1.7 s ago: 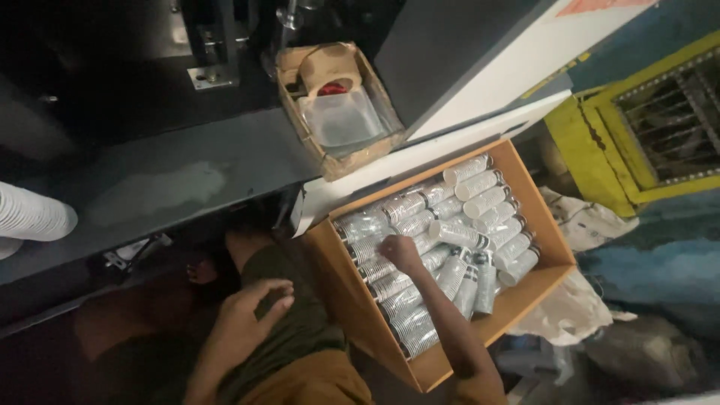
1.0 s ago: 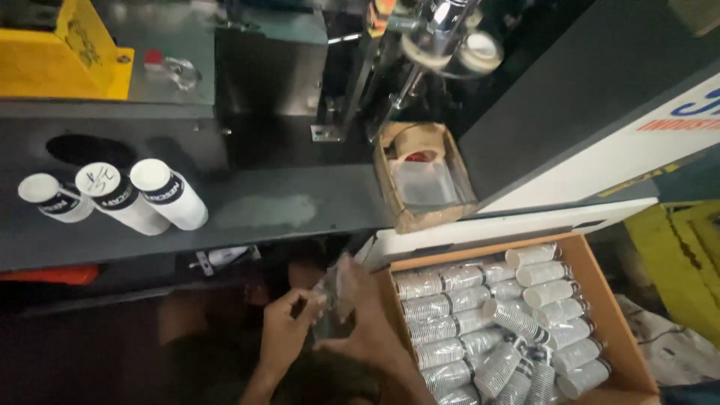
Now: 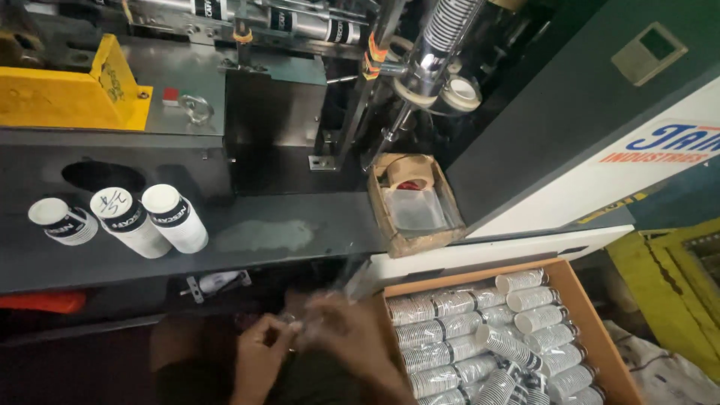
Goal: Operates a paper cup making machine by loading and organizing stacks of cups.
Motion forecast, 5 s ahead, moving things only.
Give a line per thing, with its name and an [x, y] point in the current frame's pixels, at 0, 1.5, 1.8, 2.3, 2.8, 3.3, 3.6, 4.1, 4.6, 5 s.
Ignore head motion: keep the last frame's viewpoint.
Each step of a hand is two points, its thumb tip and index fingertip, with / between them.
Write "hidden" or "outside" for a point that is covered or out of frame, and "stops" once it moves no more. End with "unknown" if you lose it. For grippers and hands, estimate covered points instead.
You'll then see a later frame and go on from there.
stack of paper cups: [175, 219] [175, 219] [231, 242] [348, 372] [467, 315] [510, 286] stops
clear plastic sleeve: [326, 309] [216, 233] [246, 229] [345, 360] [467, 315] [510, 286] stops
plastic-wrapped cup stack: [506, 347] [506, 347] [506, 347] [506, 347] [506, 347] [513, 348] [476, 315] [483, 316] stops
plastic-wrapped cup stack: [495, 388] [495, 388] [495, 388] [495, 388] [495, 388] [495, 388] [492, 384] [487, 377] [484, 332] [515, 329]
plastic-wrapped cup stack: outside outside outside outside outside outside outside [517, 402] [497, 359] [522, 357]
left hand: [289, 327]/[286, 335] [184, 252]/[175, 254] [201, 265]/[200, 265] [305, 321]/[306, 325] [380, 363]/[389, 334] [262, 382]/[256, 378] [285, 378]/[282, 360] [276, 397]/[272, 379] [271, 396]/[263, 376] outside/[267, 391]
right hand: [335, 313]/[332, 297] [240, 232]/[235, 221] [257, 253]/[252, 234] [323, 319]/[308, 319] [425, 345]/[430, 313] [529, 350]/[536, 369] [483, 313]/[509, 326] [465, 394]/[521, 399] [448, 351]/[494, 343] [478, 338]/[508, 326]

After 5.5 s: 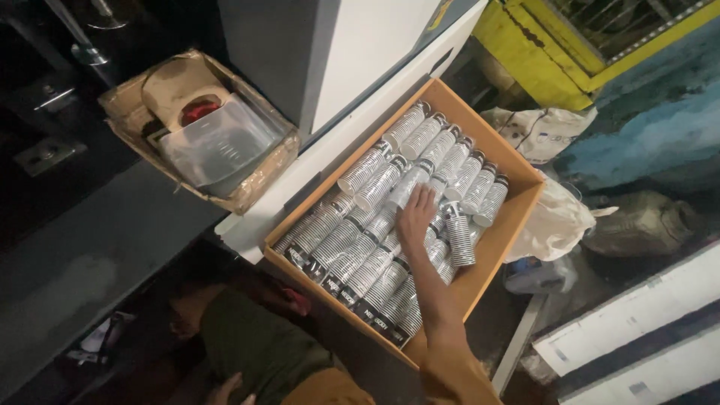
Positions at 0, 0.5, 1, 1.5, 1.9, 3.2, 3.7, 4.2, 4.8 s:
stack of paper cups: [364, 166] [364, 166] [364, 166] [364, 166] [377, 155] [360, 188] [360, 188] hidden hidden
clear plastic sleeve: [364, 166] [364, 166] [364, 166] [364, 166] [377, 155] hidden hidden hidden hidden
plastic-wrapped cup stack: [380, 182] [380, 182] [388, 170] [393, 167] [396, 163] hidden hidden hidden hidden
left hand: [255, 386]/[239, 365] [255, 384]/[240, 368] [239, 388]/[224, 372] [241, 383]/[225, 368] [254, 389]/[239, 374] unknown
right hand: [398, 204]/[420, 184] [345, 225]/[350, 210] [349, 183]/[350, 177] [367, 182]/[368, 182] [354, 174]/[353, 175] [323, 209]/[322, 174] outside unknown

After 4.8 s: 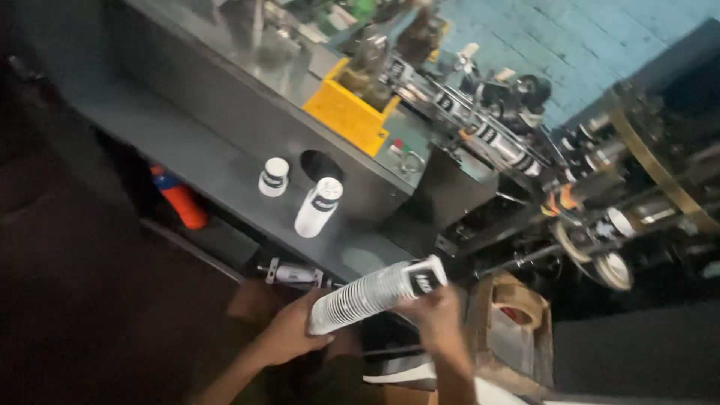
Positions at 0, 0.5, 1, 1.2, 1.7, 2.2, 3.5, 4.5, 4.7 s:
tall stack of paper cups: [377, 295] [369, 229] [349, 220] [346, 219] stops
stack of paper cups: hidden [302, 272] [332, 265] [336, 265] [365, 265] [361, 242] [364, 231] stops
clear plastic sleeve: hidden hidden hidden hidden hidden hidden hidden [518, 325] [476, 315]
left hand: [333, 338]/[331, 292] [310, 288]/[300, 266] [332, 287]/[327, 246] [336, 285]/[330, 248] [332, 297]/[318, 244] [268, 200]/[254, 172] [317, 329]/[313, 309] [516, 315]/[520, 310] [455, 302]/[449, 302]
right hand: [403, 299]/[410, 278] [329, 258]/[338, 237] [337, 231]/[355, 204] [347, 219]/[360, 196] [342, 281]/[352, 258] [355, 264]/[371, 240] [489, 273]/[498, 262] [537, 329]/[527, 315] [519, 329]/[515, 324]

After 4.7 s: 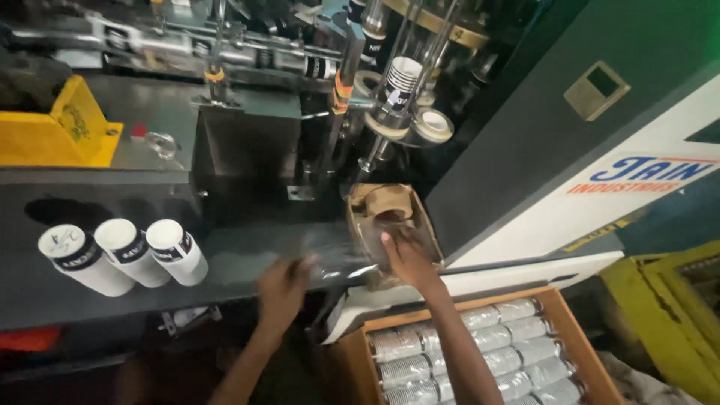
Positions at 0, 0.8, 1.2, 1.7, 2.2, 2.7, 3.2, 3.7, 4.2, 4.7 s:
stack of paper cups: [178, 252] [178, 252] [178, 252] [214, 240] [236, 225] [317, 340] [308, 378] [295, 387] outside outside
clear plastic sleeve: [335, 259] [280, 334] [290, 333] [271, 235] [267, 193] [328, 322] [315, 371] [293, 387] outside outside
clear plastic sleeve: hidden hidden hidden hidden hidden hidden hidden hidden [376, 256] [357, 268]
left hand: [307, 262]/[306, 263] [202, 341]/[199, 369] [170, 373]/[186, 384] [155, 278]/[154, 284] [179, 295]/[172, 294] [223, 337]/[227, 332] outside/[297, 355] outside/[305, 399] outside/[285, 392] [285, 361]/[258, 300]
right hand: [388, 239]/[389, 234] [259, 352]/[248, 350] [263, 321]/[269, 337] [228, 248]/[225, 238] [250, 244]/[243, 231] [272, 298]/[250, 306] [312, 359]/[317, 350] outside/[317, 382] [375, 260]/[377, 247] [364, 289]/[367, 281]

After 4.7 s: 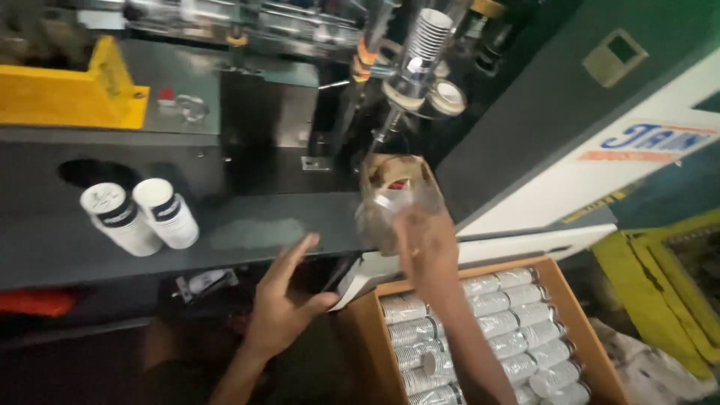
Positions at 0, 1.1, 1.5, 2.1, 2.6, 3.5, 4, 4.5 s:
tall stack of paper cups: [167, 214] [167, 214] [167, 214] [219, 219] [309, 332] outside [526, 387] [522, 383]
clear plastic sleeve: [394, 214] [273, 366] [219, 246] [220, 214] [298, 328] outside [526, 387] [522, 383]
left hand: [337, 288]/[310, 237] [255, 334]/[259, 350] [136, 221]/[137, 219] [193, 258]/[180, 249] [275, 293]/[281, 296] [326, 334]/[328, 331] [298, 343]/[295, 342] [298, 350]/[295, 344]
right hand: [400, 233]/[404, 225] [292, 319]/[298, 327] [190, 181]/[179, 180] [241, 228]/[242, 212] [267, 287]/[258, 288] outside [507, 385]/[508, 396] [454, 349]/[482, 378]

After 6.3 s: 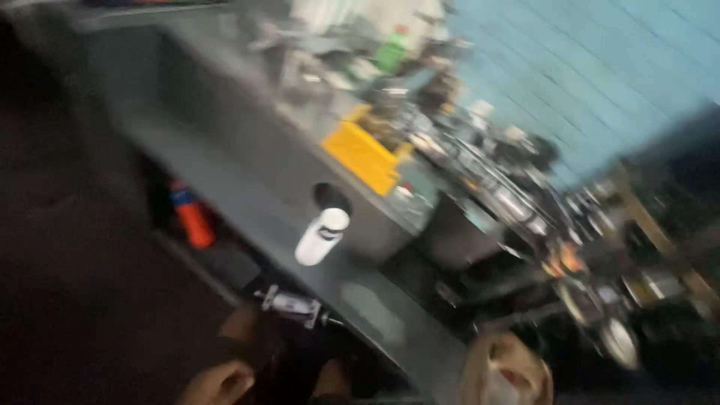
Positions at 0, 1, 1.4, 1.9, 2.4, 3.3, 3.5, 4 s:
stack of paper cups: hidden [352, 378] [340, 380] [339, 385] [343, 383] [341, 258] stops
right hand: [616, 286]/[700, 257] [339, 403]/[382, 372] outside/[382, 380] outside/[371, 361] [340, 391]/[354, 353] [327, 274]/[348, 251] [328, 285]/[351, 257] [388, 327]/[407, 311]

